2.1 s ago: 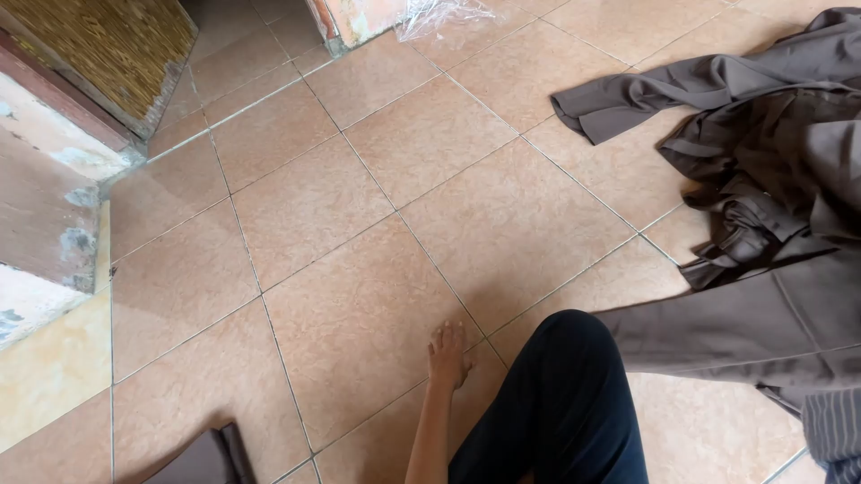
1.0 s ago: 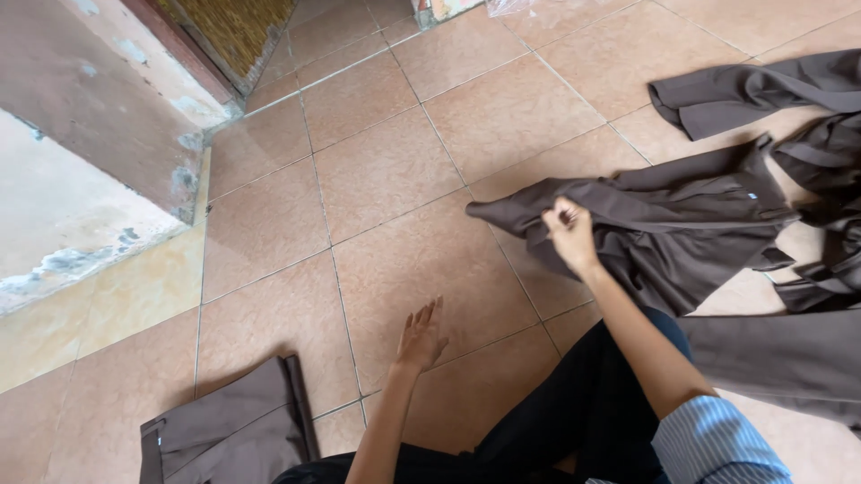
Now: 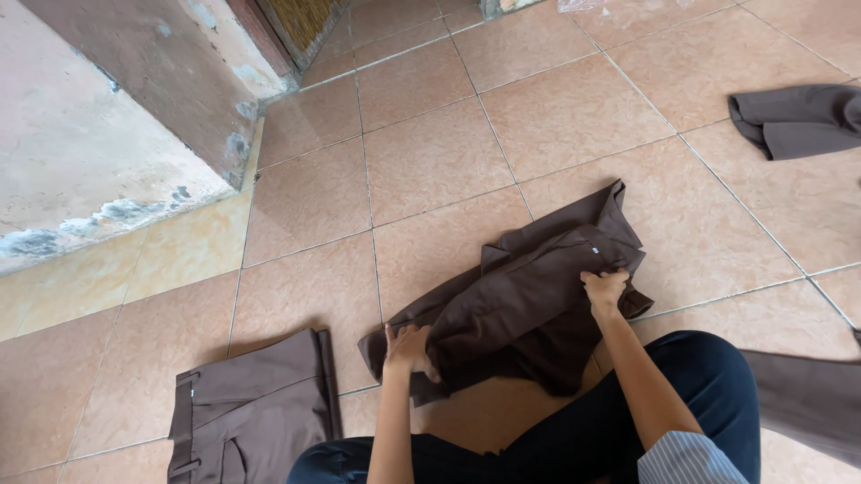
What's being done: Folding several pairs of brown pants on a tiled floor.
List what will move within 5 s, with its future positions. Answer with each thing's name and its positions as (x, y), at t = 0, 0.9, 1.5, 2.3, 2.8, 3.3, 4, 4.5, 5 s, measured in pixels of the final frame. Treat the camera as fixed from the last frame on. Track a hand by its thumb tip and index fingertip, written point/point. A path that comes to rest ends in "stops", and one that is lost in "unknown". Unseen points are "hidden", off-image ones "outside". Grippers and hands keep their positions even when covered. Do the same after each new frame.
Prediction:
brown pants: (525, 302) (525, 277) (506, 307) (468, 288) (457, 307) (466, 307) (491, 285) (485, 285) (480, 286)
left hand: (439, 382)/(429, 329) (481, 322)/(459, 268) (460, 307)/(444, 291) (378, 282)/(388, 295) (305, 297)/(314, 301) (300, 299)/(299, 299) (321, 304)/(322, 318) (461, 317)/(398, 270) (382, 301)/(382, 280)
right hand: (586, 271)/(619, 268) (495, 314)/(486, 318) (550, 261)/(555, 260) (490, 314)/(465, 308) (578, 240)/(581, 245) (458, 379)/(474, 367) (533, 261)/(530, 256) (489, 305)/(482, 300) (505, 309)/(505, 301)

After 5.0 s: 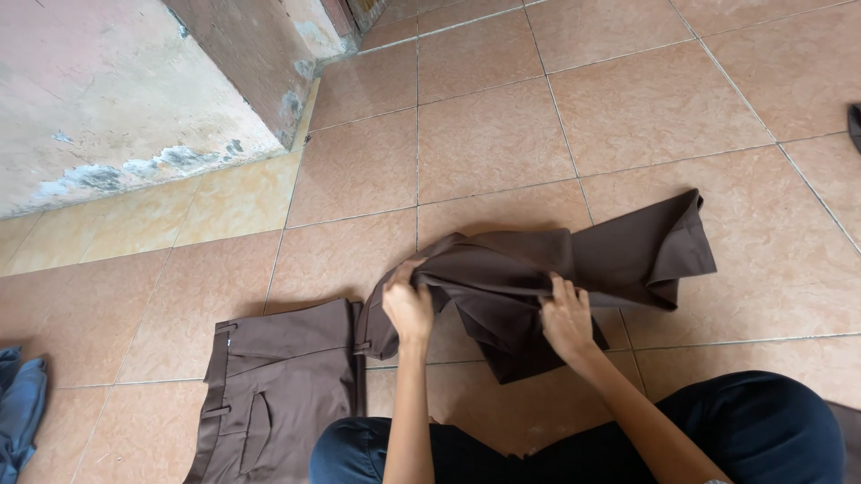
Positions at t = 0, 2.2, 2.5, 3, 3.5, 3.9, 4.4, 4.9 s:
brown pants: (525, 282) (645, 298) (661, 284) (603, 259) (600, 222) (602, 288) (569, 280) (534, 287)
left hand: (422, 285)/(425, 263) (477, 355)/(498, 318) (414, 276)/(424, 254) (322, 246)/(340, 233) (353, 284)/(355, 266) (392, 352)/(380, 353) (492, 330)/(467, 311) (497, 329)/(474, 312)

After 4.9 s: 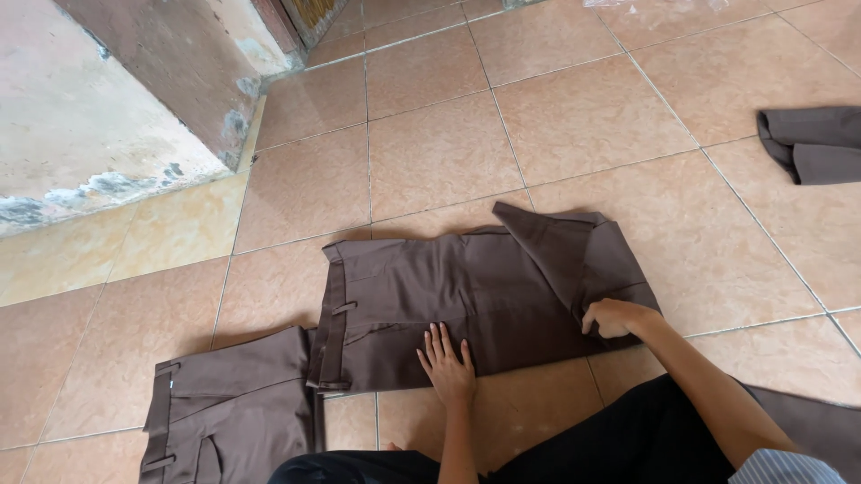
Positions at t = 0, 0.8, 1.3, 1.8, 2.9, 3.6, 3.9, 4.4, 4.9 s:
brown pants: (498, 296) (491, 296) (515, 291) (506, 294) (492, 300) (573, 300) (569, 298) (573, 298) (552, 282)
left hand: (464, 341)/(440, 325) (466, 339)/(444, 322) (469, 339)/(446, 323) (486, 319)/(481, 303) (542, 299)/(526, 277) (382, 374)/(384, 373) (351, 364)/(368, 353) (337, 303)/(339, 304) (298, 260)/(286, 264)
right hand: (617, 328)/(586, 333) (527, 335)/(502, 337) (688, 218)/(710, 190) (571, 269)/(556, 251) (616, 233)/(616, 228) (649, 290)/(655, 276) (643, 307)/(651, 289) stops

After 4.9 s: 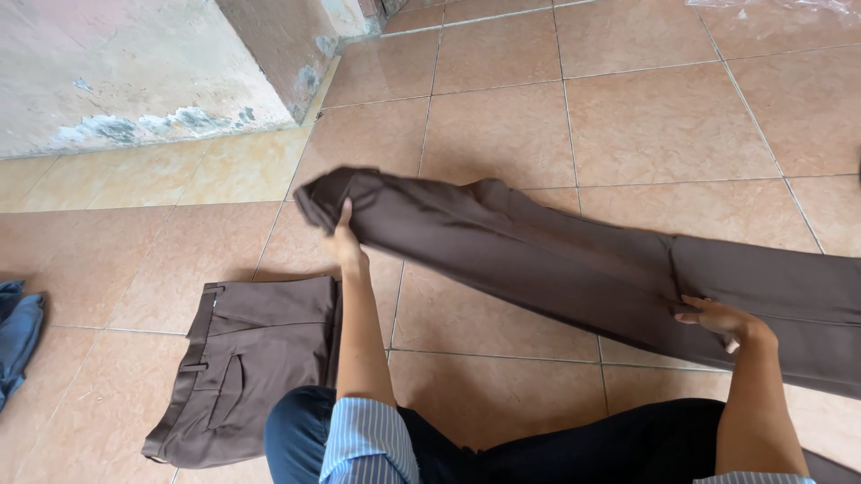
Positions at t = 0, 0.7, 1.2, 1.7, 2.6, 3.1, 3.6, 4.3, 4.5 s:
brown pants: (585, 273) (596, 290) stops
left hand: (345, 206)/(334, 209) (360, 314)/(323, 331) (466, 316)/(438, 294) (470, 316)/(446, 290) (379, 293)/(373, 300) (414, 268)/(411, 267) (410, 276)/(394, 268) (387, 255)/(386, 264) (384, 241)/(400, 260)
right hand: (678, 316)/(684, 300) (679, 317)/(684, 293) (668, 288)/(692, 263) (590, 295)/(596, 268) (643, 292)/(672, 280) (418, 332)/(428, 280) (509, 206)/(510, 208) (479, 222)/(478, 223) (410, 275)/(406, 266)

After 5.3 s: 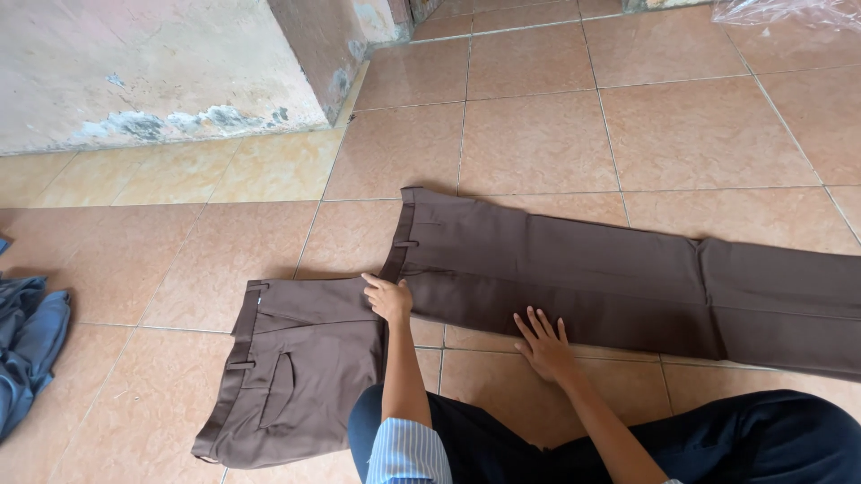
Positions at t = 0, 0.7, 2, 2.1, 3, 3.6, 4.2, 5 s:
left hand: (403, 282)/(362, 276) (503, 296)/(484, 273) (536, 321)/(501, 295) (535, 321)/(500, 296) (550, 334)/(544, 321) (673, 344)/(647, 304) (674, 343)/(649, 306) (671, 342)/(667, 331)
right hand: (517, 342)/(515, 316) (719, 329)/(733, 305) (750, 309)/(782, 296) (789, 313)/(831, 312) (836, 329)/(843, 337) (754, 278)/(789, 248) outside outside

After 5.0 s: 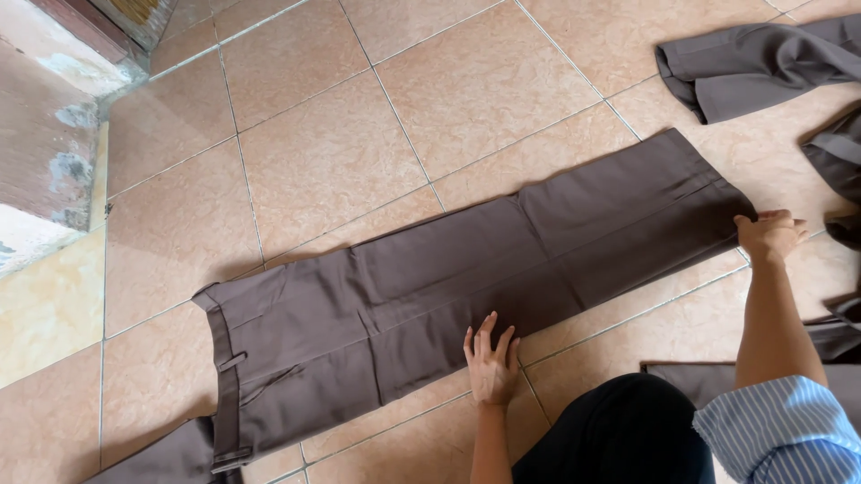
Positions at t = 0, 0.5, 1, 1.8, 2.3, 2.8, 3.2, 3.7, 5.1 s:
brown pants: (478, 280) (482, 283) (487, 277) (419, 303) (404, 299) (391, 308) (387, 304) (439, 314) (433, 353)
left hand: (517, 339)/(511, 328) (521, 338)/(499, 313) (529, 338)/(492, 310) (472, 242)/(475, 234) (426, 259)/(412, 253) (385, 288)/(372, 283) (444, 332)/(414, 305) (511, 328)/(472, 305) (404, 357)/(368, 345)
right hand: (738, 217)/(762, 221) (740, 232)/(798, 237) (730, 187)/(721, 188) (514, 228)/(528, 225) (477, 283)/(482, 259) (509, 263)/(522, 241) (521, 257)/(537, 236) (553, 213)/(547, 203) (453, 311)/(448, 287)

